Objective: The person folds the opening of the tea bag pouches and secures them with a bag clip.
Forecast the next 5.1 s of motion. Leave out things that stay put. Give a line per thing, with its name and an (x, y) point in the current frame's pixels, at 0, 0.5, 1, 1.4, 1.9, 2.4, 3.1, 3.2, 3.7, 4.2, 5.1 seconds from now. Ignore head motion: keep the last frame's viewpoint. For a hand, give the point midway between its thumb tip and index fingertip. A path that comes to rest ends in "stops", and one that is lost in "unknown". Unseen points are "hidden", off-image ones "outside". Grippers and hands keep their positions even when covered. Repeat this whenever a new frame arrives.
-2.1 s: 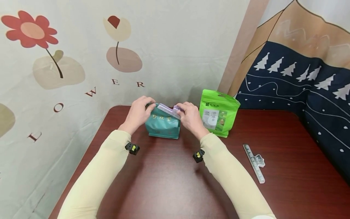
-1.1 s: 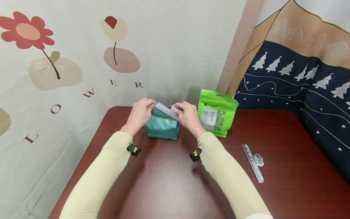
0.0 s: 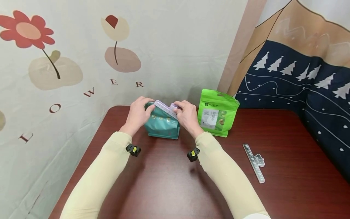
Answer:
purple bag clip: (167, 109) (167, 109) (166, 108) (166, 108) (167, 108) (166, 109) (167, 109) (167, 109) (167, 109) (169, 108) (178, 108)
left hand: (149, 103) (149, 104) (149, 104) (149, 104) (150, 104) (150, 105) (149, 105) (150, 105) (149, 104) (150, 102) (164, 99)
right hand: (169, 106) (168, 106) (167, 105) (167, 105) (167, 105) (168, 106) (167, 105) (167, 105) (167, 106) (168, 106) (187, 114)

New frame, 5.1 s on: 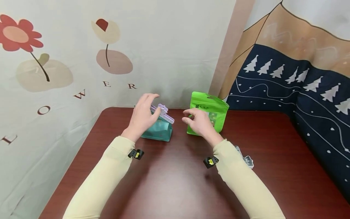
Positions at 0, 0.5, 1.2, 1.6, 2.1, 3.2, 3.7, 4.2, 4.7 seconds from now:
left hand: (154, 102) (167, 102) (184, 102) (191, 101) (198, 99) (204, 100) stops
right hand: (178, 116) (192, 118) (210, 116) (217, 114) (222, 110) stops

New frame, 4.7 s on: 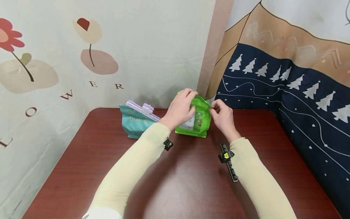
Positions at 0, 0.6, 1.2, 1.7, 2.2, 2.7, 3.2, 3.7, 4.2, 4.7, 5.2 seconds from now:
left hand: (190, 100) (192, 100) (195, 102) (197, 104) (199, 104) (195, 104) (189, 101) (190, 103) (192, 103) (193, 105) (193, 106)
right hand: (207, 108) (203, 111) (202, 107) (201, 109) (201, 110) (203, 111) (203, 111) (203, 110) (203, 110) (206, 111) (213, 120)

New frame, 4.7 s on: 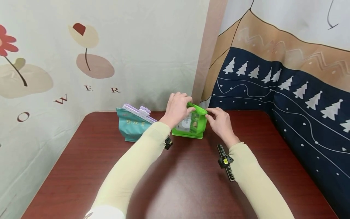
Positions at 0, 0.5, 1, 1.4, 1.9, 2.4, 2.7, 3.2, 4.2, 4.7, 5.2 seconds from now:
clear piano-key bag clip: (226, 162) (226, 162) (226, 162) (226, 162) (226, 162) (226, 162) (226, 161) (227, 161) (228, 160) (229, 158) (229, 153)
right hand: (202, 112) (209, 121) (213, 133) (217, 139) (220, 146) (223, 153) (225, 157) (228, 160) (228, 159) (227, 156) (227, 150)

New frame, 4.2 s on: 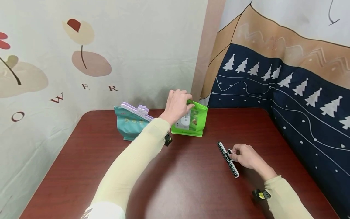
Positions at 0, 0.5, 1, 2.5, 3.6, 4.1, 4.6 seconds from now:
clear piano-key bag clip: (229, 159) (229, 157) (229, 152) (228, 136) (225, 125) (224, 121) (223, 119)
right hand: (227, 157) (227, 155) (227, 148) (228, 133) (226, 122) (225, 118) (223, 115)

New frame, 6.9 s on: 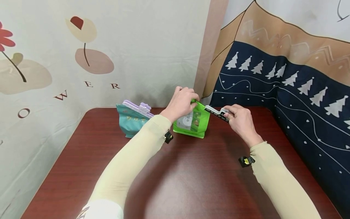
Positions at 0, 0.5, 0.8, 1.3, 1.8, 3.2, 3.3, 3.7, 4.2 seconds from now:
clear piano-key bag clip: (219, 114) (218, 114) (218, 114) (215, 113) (214, 113) (210, 112) (210, 112) (207, 111) (206, 110)
right hand: (220, 112) (219, 112) (219, 112) (216, 111) (216, 110) (212, 109) (211, 109) (208, 108) (208, 107)

